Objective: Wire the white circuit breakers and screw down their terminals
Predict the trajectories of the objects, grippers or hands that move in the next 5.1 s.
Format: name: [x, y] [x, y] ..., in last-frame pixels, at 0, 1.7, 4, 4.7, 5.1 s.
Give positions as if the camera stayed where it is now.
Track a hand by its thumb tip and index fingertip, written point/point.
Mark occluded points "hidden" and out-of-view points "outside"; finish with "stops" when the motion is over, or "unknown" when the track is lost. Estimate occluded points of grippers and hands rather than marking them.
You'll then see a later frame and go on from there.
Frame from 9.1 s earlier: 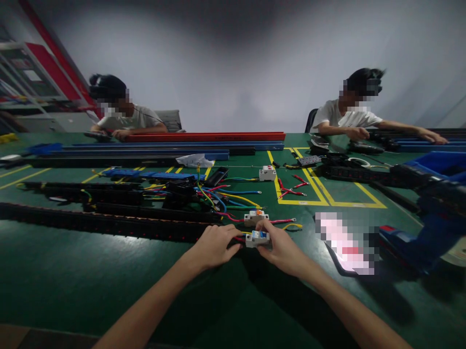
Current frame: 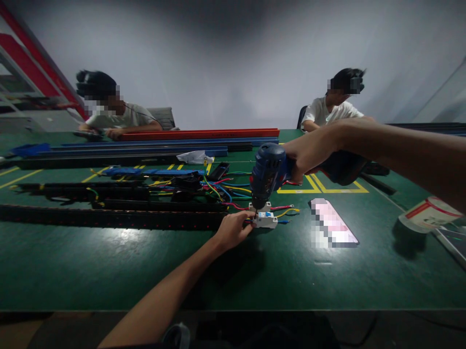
blue cordless drill: [284, 167] [374, 194] [413, 194] stops
right hand: [298, 181]/[295, 177] [375, 210]/[373, 212] unknown

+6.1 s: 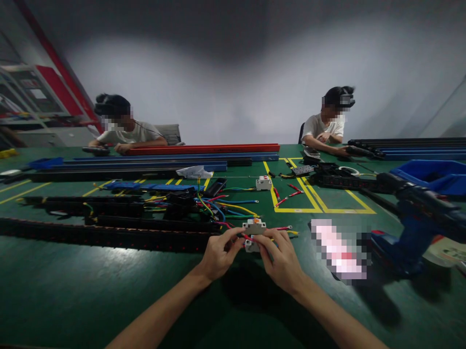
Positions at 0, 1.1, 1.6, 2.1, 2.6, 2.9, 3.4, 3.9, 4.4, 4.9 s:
white circuit breaker with blue switch: [253, 244] [259, 243] [259, 244] [259, 244] [260, 244] [260, 244] [260, 244] [265, 246] stops
short red wire with ring terminal: [249, 237] [280, 243] [278, 247] [275, 246] [277, 247] [280, 247] [287, 248] stops
left hand: [242, 241]/[244, 229] [248, 250]/[249, 231] [248, 248]/[251, 237] [248, 248]/[251, 237] [248, 248]/[252, 237] [248, 248]/[252, 237] [248, 247]/[252, 237] [272, 256]/[280, 239] [275, 252]/[281, 237] [273, 249]/[282, 237]
right hand: [263, 244]/[255, 238] [283, 244]/[281, 245] [283, 249]/[281, 250] [280, 248]/[275, 247] [280, 247]/[274, 247] [286, 243]/[275, 237] [307, 243]/[301, 243] [296, 252]/[290, 250] [299, 251]/[290, 252] [299, 251]/[290, 249]

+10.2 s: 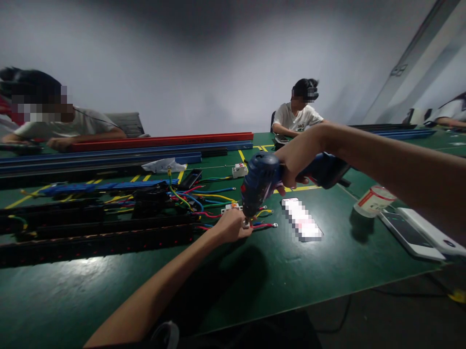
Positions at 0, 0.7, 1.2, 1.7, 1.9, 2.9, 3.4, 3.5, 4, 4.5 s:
blue cordless drill: [275, 174] [274, 172] [275, 171] [275, 171] [275, 170] [321, 234] [347, 221] [352, 219] [372, 209] [357, 190]
right hand: [282, 174]/[289, 169] [284, 178]/[294, 178] [283, 155]/[296, 159] [285, 182]/[292, 179] [288, 183]/[294, 180] [341, 243]/[306, 219] unknown

